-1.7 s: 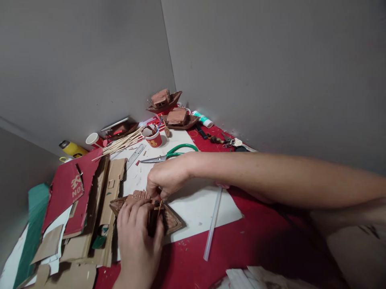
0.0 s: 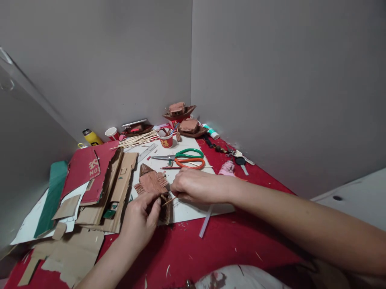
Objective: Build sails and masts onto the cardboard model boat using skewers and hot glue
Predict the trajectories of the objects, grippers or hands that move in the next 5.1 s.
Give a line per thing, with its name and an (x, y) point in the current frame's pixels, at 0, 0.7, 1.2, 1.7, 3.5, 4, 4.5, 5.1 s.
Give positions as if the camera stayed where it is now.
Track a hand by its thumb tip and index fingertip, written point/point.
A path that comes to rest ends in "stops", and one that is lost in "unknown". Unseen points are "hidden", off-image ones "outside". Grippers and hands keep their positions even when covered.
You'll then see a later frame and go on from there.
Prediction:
skewer with brown cardboard paddle: (173, 198) (171, 195) (171, 195) (170, 195) (173, 194) (177, 199) (169, 215) (169, 217)
pink hot glue gun with glue stick: (227, 170) (227, 170) (227, 170) (227, 170) (232, 180) (215, 195) (193, 214) (191, 211)
left hand: (159, 200)/(165, 197) (164, 204)/(165, 201) (163, 202)/(164, 201) (162, 201)/(163, 200) (159, 201)/(156, 203) (159, 206)/(159, 212) (158, 222)/(159, 233) (158, 222)/(158, 235)
right hand: (178, 196)/(181, 200) (176, 191)/(180, 196) (176, 191)/(179, 195) (175, 194)/(176, 197) (241, 187)/(240, 182) unknown

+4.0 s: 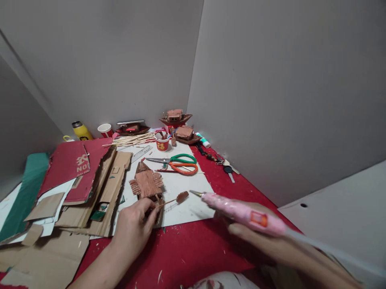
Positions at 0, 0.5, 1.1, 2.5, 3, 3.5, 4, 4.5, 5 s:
skewer with brown cardboard paddle: (173, 201) (165, 217) (165, 219) (170, 201) (168, 192) (169, 193) (167, 191) (165, 192) (162, 194)
pink hot glue gun with glue stick: (210, 198) (189, 215) (185, 212) (196, 205) (219, 198) (237, 192) (221, 183) stops
left hand: (154, 208)/(154, 214) (154, 224)/(154, 235) (154, 224)/(154, 238) (151, 216)/(152, 224) (152, 203)/(152, 211) (153, 203)/(152, 209) (153, 202)/(151, 208) stops

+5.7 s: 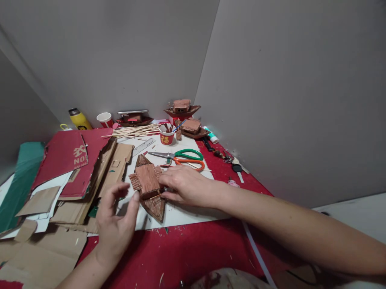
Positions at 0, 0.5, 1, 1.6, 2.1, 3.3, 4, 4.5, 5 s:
brown cardboard model boat: (148, 185) (148, 185) (148, 183) (149, 182) (149, 183) (144, 157) (166, 175) (179, 136) (175, 144)
skewer with brown cardboard paddle: (161, 194) (160, 193) (160, 192) (165, 189) (167, 189) (165, 166) (178, 197) (170, 152) (163, 168)
right hand: (163, 195)/(165, 191) (163, 193)/(163, 187) (162, 191)/(162, 186) (169, 183)/(169, 178) (194, 167)/(196, 167) (231, 170)/(227, 175) (192, 145)/(182, 159) (210, 127)/(201, 128) (206, 132)/(196, 134)

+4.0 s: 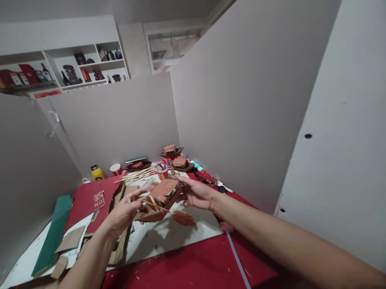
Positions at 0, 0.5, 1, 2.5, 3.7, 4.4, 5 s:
brown cardboard model boat: (162, 198) (168, 173) (165, 177) (155, 183) (157, 198) (155, 213) (155, 213)
skewer with brown cardboard paddle: (171, 212) (164, 184) (159, 193) (158, 191) (161, 211) (158, 228) (158, 229)
left hand: (148, 205)/(151, 189) (146, 186)/(146, 177) (149, 185)/(149, 180) (149, 190)/(142, 184) (154, 208)/(145, 201) (143, 236)/(137, 218) (150, 228)/(148, 228)
right hand: (175, 176)/(170, 186) (183, 164)/(179, 165) (180, 167)/(176, 169) (165, 197)/(168, 204) (168, 214)/(170, 223) (167, 232)/(167, 238) (166, 232)/(167, 237)

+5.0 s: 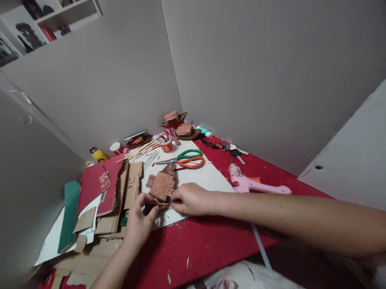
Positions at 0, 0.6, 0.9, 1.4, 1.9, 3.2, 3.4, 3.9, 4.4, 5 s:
brown cardboard model boat: (160, 190) (160, 190) (160, 190) (160, 190) (160, 190) (154, 192) (148, 184) (135, 155) (134, 139) (137, 131)
skewer with brown cardboard paddle: (166, 204) (167, 204) (167, 204) (169, 202) (169, 204) (164, 201) (158, 195) (144, 163) (142, 143) (144, 134)
pink hot glue gun with glue stick: (247, 182) (247, 182) (247, 182) (247, 182) (247, 182) (247, 182) (247, 182) (252, 180) (246, 160) (210, 171)
left hand: (157, 205)/(156, 204) (157, 203)/(153, 204) (157, 204)/(151, 205) (157, 204)/(151, 205) (139, 209)/(134, 204) (145, 219)/(149, 215) (140, 217)/(143, 213) (125, 184)/(126, 182) (127, 162)/(128, 161) (134, 146)/(135, 146)
right hand: (175, 205)/(176, 209) (175, 205)/(177, 208) (175, 206)/(177, 208) (179, 205)/(182, 205) (186, 188)/(195, 191) (256, 184)/(259, 188) (260, 186)/(252, 176) (255, 184)/(246, 178) (246, 166)/(245, 180) (219, 172)/(216, 174)

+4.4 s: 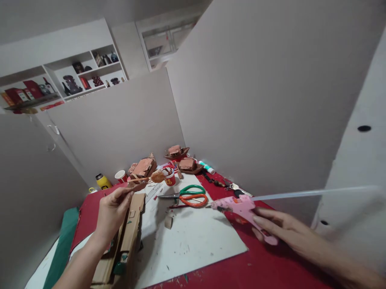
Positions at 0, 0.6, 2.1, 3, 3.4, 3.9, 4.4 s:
brown cardboard model boat: (142, 173) (145, 163) (174, 148) (187, 158) stops
skewer with brown cardboard paddle: (148, 178) (151, 167) (177, 150) (184, 161) (183, 163) stops
pink hot glue gun with glue stick: (242, 210) (217, 219) (218, 224) stops
left hand: (133, 195)/(133, 194) (140, 177)/(141, 177) (166, 155)/(165, 155) (172, 159)/(172, 158) stops
right hand: (248, 214)/(251, 230) (222, 216)/(221, 218) (236, 202)/(250, 219) (231, 208)/(248, 223) (231, 208)/(247, 223) stops

